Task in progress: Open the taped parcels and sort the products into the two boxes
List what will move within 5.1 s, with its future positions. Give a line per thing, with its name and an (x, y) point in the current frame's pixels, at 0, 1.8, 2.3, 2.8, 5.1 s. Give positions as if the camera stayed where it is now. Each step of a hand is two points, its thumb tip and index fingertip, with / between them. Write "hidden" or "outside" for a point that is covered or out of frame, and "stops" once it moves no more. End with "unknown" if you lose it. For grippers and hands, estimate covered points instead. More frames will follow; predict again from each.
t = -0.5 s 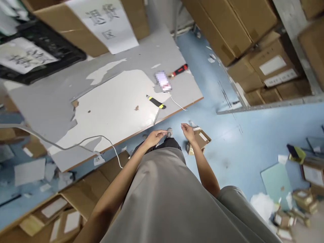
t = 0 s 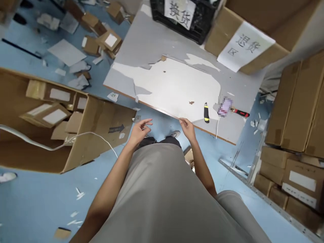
taped cardboard parcel with white labels: hidden (95, 113) (20, 92) (56, 79) (117, 74)
taped cardboard parcel with white labels: hidden (78, 120) (78, 120) (78, 120) (86, 124)
left hand: (151, 129)/(152, 120) (93, 117)/(93, 118) (15, 109)/(28, 108) (52, 65)/(55, 63) (93, 128)/(93, 132)
right hand: (179, 120)/(178, 120) (96, 112)/(99, 107) (17, 101)/(26, 95) (58, 68)/(69, 71) (87, 122)/(89, 119)

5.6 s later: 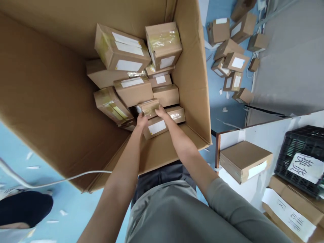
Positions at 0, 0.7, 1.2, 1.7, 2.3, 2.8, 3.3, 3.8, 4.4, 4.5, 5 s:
taped cardboard parcel with white labels: (149, 109) (266, 120) (306, 210) (258, 181) (253, 179) stops
taped cardboard parcel with white labels: (164, 45) (164, 45) (164, 45) (164, 45) (164, 45) (161, 42) (164, 52) (175, 103) (309, 222) (301, 225) (253, 195)
left hand: (151, 115)/(149, 111) (221, 161)/(212, 153) (267, 209)/(263, 204) (250, 208)/(242, 194) (170, 113)/(165, 106) (151, 60)/(141, 50) (157, 88)/(150, 80) (169, 107)/(165, 102) (308, 242)/(313, 216) (293, 236)/(303, 219) (244, 199)/(251, 190)

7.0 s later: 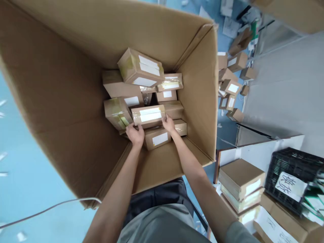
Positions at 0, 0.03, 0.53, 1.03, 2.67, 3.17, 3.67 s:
taped cardboard parcel with white labels: (242, 177) (242, 177) (242, 177) (242, 177) hidden (267, 189) (265, 190)
taped cardboard parcel with white labels: (245, 200) (245, 200) (245, 200) (245, 200) (256, 199) (274, 214) (271, 208)
taped cardboard parcel with white labels: (248, 215) (248, 215) (248, 215) hidden (254, 213) (275, 232) (272, 221)
taped cardboard parcel with white labels: (149, 115) (150, 115) (236, 169) outside (253, 229) outside (268, 229)
left hand: (139, 125)/(137, 123) (139, 125)/(136, 123) (214, 181)/(203, 158) outside unknown
right hand: (161, 116)/(162, 109) (162, 116)/(164, 109) (253, 187)/(265, 167) outside (251, 227)/(240, 212) (263, 238)/(253, 226) (260, 224)/(257, 219)

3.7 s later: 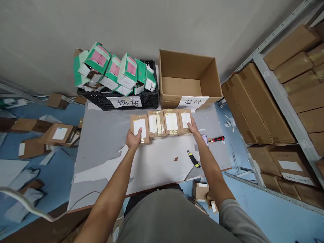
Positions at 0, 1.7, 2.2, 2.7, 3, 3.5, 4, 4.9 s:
taped cardboard parcel with white labels: (140, 128) (140, 142) (139, 153) (152, 171) (156, 173) (156, 171) (155, 173) (153, 175)
left hand: (140, 129)/(134, 130) (138, 147)/(132, 145) (141, 156)/(139, 159) (140, 178)/(134, 176) (138, 181)/(139, 177) (146, 187)/(144, 178) (139, 181)/(141, 180) (136, 183)/(135, 181)
right hand: (187, 122)/(189, 117) (181, 122)/(187, 115) (135, 149)/(134, 140) unknown

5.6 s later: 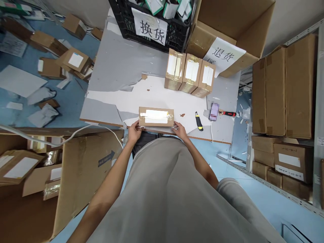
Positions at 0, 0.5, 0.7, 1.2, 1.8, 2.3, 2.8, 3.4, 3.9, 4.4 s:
taped cardboard parcel with white labels: (156, 117) (159, 117) (158, 115) (169, 113) (158, 116) (148, 116) (153, 115) (160, 114) (161, 116) (159, 117)
left hand: (143, 127)/(142, 120) (143, 118)/(142, 117) (144, 118)/(143, 118) (169, 123)/(166, 115) (147, 120)/(146, 119) (134, 122)/(134, 120) (142, 121)/(140, 119) (149, 126)/(144, 122) (148, 115)/(144, 115) (166, 79)/(159, 74)
right hand: (172, 129)/(171, 121) (173, 118)/(172, 121) (172, 115)/(172, 119) (183, 112)/(185, 120) (173, 114)/(173, 118) (154, 120)/(156, 119) (167, 123)/(167, 115) (172, 120)/(173, 118) (175, 114)/(174, 119) unknown

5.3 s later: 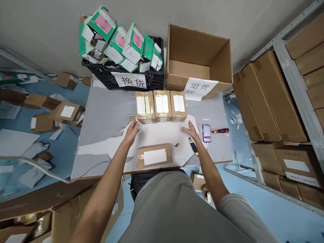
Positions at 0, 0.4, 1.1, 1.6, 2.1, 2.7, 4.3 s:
yellow and black utility knife: (193, 146) (190, 148) (163, 160) (145, 164) (145, 160) (153, 156) (180, 154)
left hand: (140, 121)/(138, 119) (136, 153)/(137, 148) (144, 160)/(143, 153) (145, 161)/(146, 153) (145, 161)/(148, 154) (143, 162)/(146, 154) (130, 157)/(129, 153)
right hand: (180, 127)/(187, 120) (190, 148)/(191, 144) (161, 154)/(161, 153) (148, 161)/(149, 159) (150, 160)/(151, 156) (159, 155)/(160, 156) (173, 145)/(171, 148)

